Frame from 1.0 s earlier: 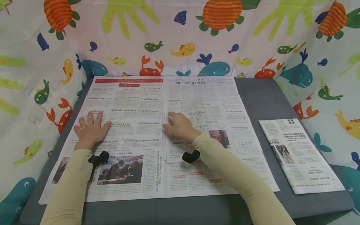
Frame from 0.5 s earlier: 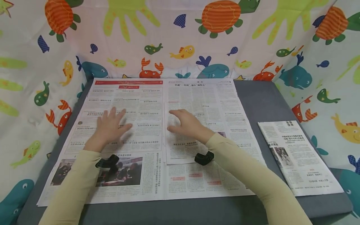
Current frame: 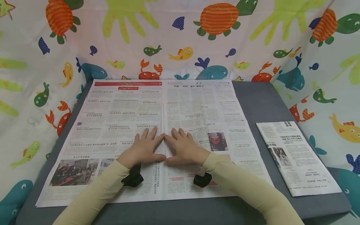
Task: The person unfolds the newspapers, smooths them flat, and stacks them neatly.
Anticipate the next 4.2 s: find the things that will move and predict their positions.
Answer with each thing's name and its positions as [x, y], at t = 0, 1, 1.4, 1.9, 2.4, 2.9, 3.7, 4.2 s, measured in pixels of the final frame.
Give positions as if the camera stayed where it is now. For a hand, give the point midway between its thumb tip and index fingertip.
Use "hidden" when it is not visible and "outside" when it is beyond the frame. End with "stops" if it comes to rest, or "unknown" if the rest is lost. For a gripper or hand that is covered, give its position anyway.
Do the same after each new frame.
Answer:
newspaper with red masthead and orange page: [187, 134] [187, 134] [189, 132] [204, 126] [210, 129] [208, 131] stops
right hand: [166, 147] [170, 141] [184, 130] [225, 126] [255, 129] [255, 133] [224, 142] [221, 136]

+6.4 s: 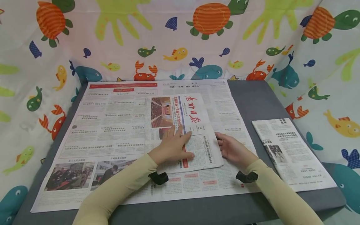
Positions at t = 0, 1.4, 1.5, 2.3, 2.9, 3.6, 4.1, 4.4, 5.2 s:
newspaper with red masthead and orange page: [182, 133] [180, 132] [180, 132] [180, 133] [180, 133] [170, 129] [164, 129] stops
left hand: [195, 143] [218, 146] [218, 144] [208, 131] [187, 116] [123, 106] [101, 117] [96, 125] [99, 139]
right hand: [213, 133] [216, 132] [216, 132] [214, 133] [214, 134] [213, 136] [225, 125] [229, 125] [229, 130]

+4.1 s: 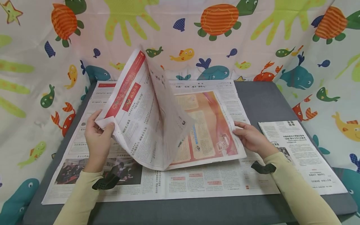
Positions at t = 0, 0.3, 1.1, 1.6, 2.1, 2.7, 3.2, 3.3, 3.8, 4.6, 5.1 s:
newspaper with red masthead and orange page: [170, 128] [170, 128] [170, 129] [170, 129] [169, 124] [185, 125] [185, 125] [185, 125] [186, 125] [179, 135] [183, 132]
left hand: [110, 115] [104, 123] [106, 137] [107, 136] [113, 133] [138, 143] [143, 145] [144, 145] [136, 136] [187, 127] [208, 130]
right hand: [231, 126] [235, 126] [235, 130] [235, 128] [239, 118] [213, 133] [209, 133] [209, 134] [213, 133] [211, 118] [214, 117]

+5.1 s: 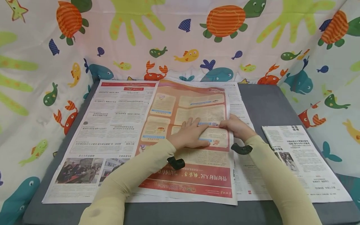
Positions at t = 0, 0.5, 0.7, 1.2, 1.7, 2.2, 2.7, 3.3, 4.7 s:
newspaper with red masthead and orange page: [186, 134] [184, 133] [184, 133] [183, 132] [182, 133] [183, 133] [183, 133] [182, 133] [173, 126]
right hand: [217, 120] [213, 116] [215, 113] [222, 121] [222, 125] [225, 122] [225, 123] [223, 125] [261, 115]

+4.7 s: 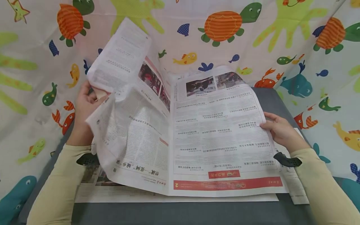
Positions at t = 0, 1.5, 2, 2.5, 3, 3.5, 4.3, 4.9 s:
newspaper with red masthead and orange page: [172, 128] [168, 137] stops
right hand: [257, 117] [250, 130] [251, 129] [257, 115] [203, 113] [177, 125] [176, 126] [188, 123]

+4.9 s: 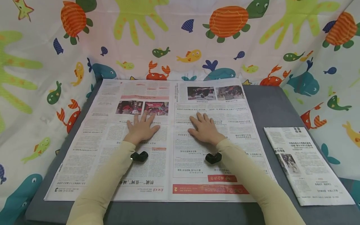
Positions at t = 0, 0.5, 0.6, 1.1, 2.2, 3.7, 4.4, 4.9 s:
folded newspaper with black headlines: [307, 164] [307, 164] [307, 164] [307, 164] [306, 163] [185, 122] [180, 131] [180, 131]
left hand: [158, 119] [128, 116] [122, 116] [117, 117] unknown
right hand: [191, 122] [222, 114] [227, 114] [229, 115] [276, 148] [204, 95] [202, 112] [204, 106]

